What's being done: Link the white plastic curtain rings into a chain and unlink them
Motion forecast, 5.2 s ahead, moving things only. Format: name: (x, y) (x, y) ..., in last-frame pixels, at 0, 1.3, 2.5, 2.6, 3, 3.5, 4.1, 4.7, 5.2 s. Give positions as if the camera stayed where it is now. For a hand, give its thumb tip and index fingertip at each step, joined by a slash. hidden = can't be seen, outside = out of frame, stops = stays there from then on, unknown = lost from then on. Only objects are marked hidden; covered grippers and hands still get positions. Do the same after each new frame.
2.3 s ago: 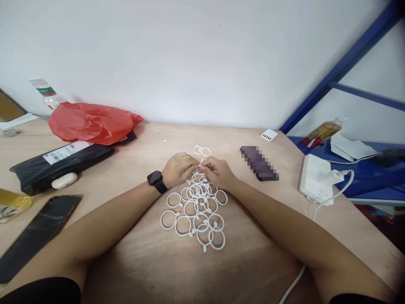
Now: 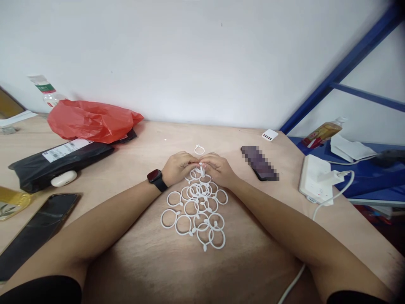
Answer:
white plastic curtain ring: (199, 150) (207, 159) (204, 159) (205, 163) hidden hidden hidden hidden hidden
white plastic curtain ring: hidden hidden hidden hidden hidden (205, 167) (199, 169) (201, 162) (204, 157)
left hand: (200, 165)/(200, 164) (199, 165)/(201, 162) (199, 163)/(201, 162) (202, 167)/(204, 161) (206, 180)/(206, 177) (201, 162)/(201, 162) (201, 165)/(201, 164) (197, 160)/(199, 157) (204, 173)/(205, 168)
right hand: (202, 164)/(198, 166) (203, 162)/(206, 155) (204, 161)/(201, 161) (207, 157)/(204, 157) (207, 162)/(205, 163) (207, 164)/(204, 164) (201, 166)/(201, 169) (202, 163)/(200, 162) unknown

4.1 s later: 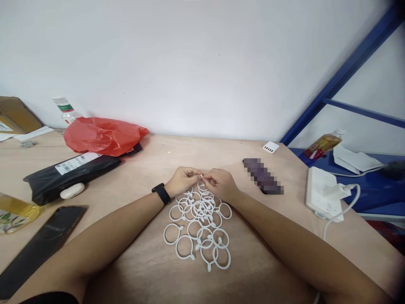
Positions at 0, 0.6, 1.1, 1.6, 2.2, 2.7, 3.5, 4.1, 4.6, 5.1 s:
white plastic curtain ring: (202, 182) (204, 175) (207, 169) (209, 164) stops
white plastic curtain ring: (225, 193) (225, 193) (225, 193) (227, 192) (204, 182) (204, 182) (203, 184) (203, 182) (207, 174) (218, 164)
left hand: (203, 177)/(204, 177) (199, 172)/(202, 170) (207, 185)/(208, 181) (208, 187)/(204, 191) (204, 179)/(203, 181) (205, 178)/(202, 178) (196, 177)/(199, 178) (197, 176)/(198, 177) (198, 175)/(202, 169) (201, 189)/(202, 190)

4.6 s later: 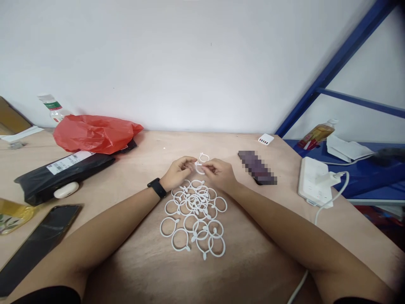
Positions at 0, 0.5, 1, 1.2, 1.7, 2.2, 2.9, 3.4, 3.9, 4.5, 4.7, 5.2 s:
white plastic curtain ring: (201, 168) (212, 158) (215, 156) stops
white plastic curtain ring: hidden (194, 182) (199, 173) (199, 172) (198, 175) (203, 177) (212, 158) (211, 154) stops
white plastic curtain ring: hidden hidden hidden hidden hidden hidden (185, 182) (191, 167) (195, 175) (197, 175) (199, 175) (200, 176)
left hand: (193, 170)/(197, 163) (196, 183)/(198, 184) (199, 171)/(197, 171) (199, 172)/(199, 171) (199, 172)/(198, 172) (202, 178)/(202, 177) (185, 178)/(193, 176) (190, 165)/(191, 164) (195, 171)/(194, 171) (199, 176)/(193, 176) (200, 178)/(195, 178) (200, 179)/(197, 179)
right hand: (203, 167)/(201, 167) (210, 160)/(208, 159) (202, 170)/(199, 169) (203, 172)/(196, 168) (202, 173)/(199, 171) (208, 175)/(203, 176) (216, 163)/(206, 157) (201, 171)/(198, 165) (201, 171)/(197, 171) (203, 175)/(198, 174) (205, 175)/(199, 176) (207, 174)/(201, 178)

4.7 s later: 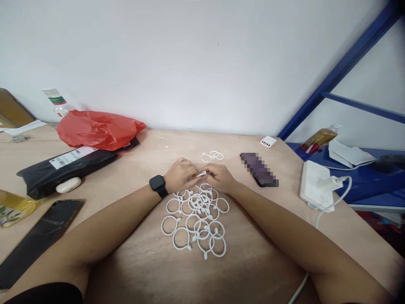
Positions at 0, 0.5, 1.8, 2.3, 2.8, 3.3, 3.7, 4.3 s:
white plastic curtain ring: (201, 175) (202, 176) (197, 176) (197, 175) (198, 176) (197, 181) (210, 167) (207, 159)
left hand: (201, 178)/(196, 177) (202, 179)/(198, 179) (198, 173)/(198, 171) (199, 175)/(202, 171) (193, 175)/(199, 174) (193, 179)/(198, 181) (199, 177)/(205, 168) (201, 189)/(201, 189)
right hand: (207, 175)/(201, 176) (209, 175)/(203, 178) (202, 175)/(199, 174) (203, 175)/(200, 176) (202, 177)/(200, 178) (200, 181)/(200, 183) (209, 165)/(209, 165) (208, 169)/(203, 169)

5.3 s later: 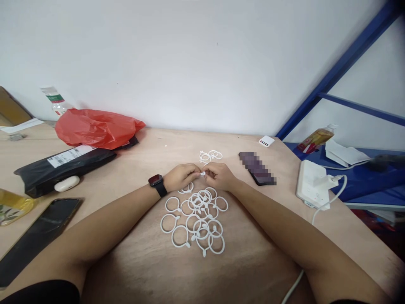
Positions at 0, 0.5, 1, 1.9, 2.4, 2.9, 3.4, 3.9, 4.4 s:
white plastic curtain ring: (202, 175) (203, 172) (208, 166) hidden hidden hidden hidden hidden hidden
white plastic curtain ring: hidden (190, 187) (191, 185) (196, 172) (194, 176) (197, 173) (210, 164) hidden hidden
white plastic curtain ring: (184, 188) (184, 188) (184, 188) (184, 188) (184, 188) (184, 188) (188, 185) (195, 174) (199, 174)
left hand: (200, 174)/(200, 177) (198, 171)/(201, 171) (195, 183)/(196, 182) (194, 172)/(200, 169) (191, 174)/(197, 175) (192, 174)/(200, 170) (190, 183)/(193, 179) (193, 170)/(194, 169) (197, 174)/(198, 173)
right hand: (207, 176)/(202, 175) (210, 171)/(203, 169) (214, 163)/(209, 156) (200, 175)/(200, 176) (199, 178)/(200, 179) (201, 177)/(201, 178) (210, 161)/(210, 160) (200, 173)/(198, 170) (205, 173)/(199, 172)

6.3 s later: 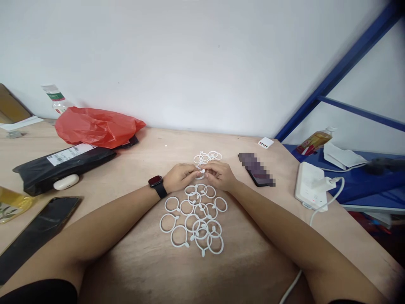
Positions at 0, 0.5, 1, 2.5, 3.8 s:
white plastic curtain ring: (200, 174) (201, 176) (202, 177) (189, 156) (189, 156)
left hand: (201, 173)/(200, 177) (203, 178)/(201, 181) (204, 179)/(196, 184) (195, 164)/(198, 169) (202, 176)/(199, 175)
right hand: (206, 172)/(201, 170) (205, 176)/(203, 176) (207, 176)/(203, 181) (203, 175)/(198, 175) (206, 174)/(203, 175)

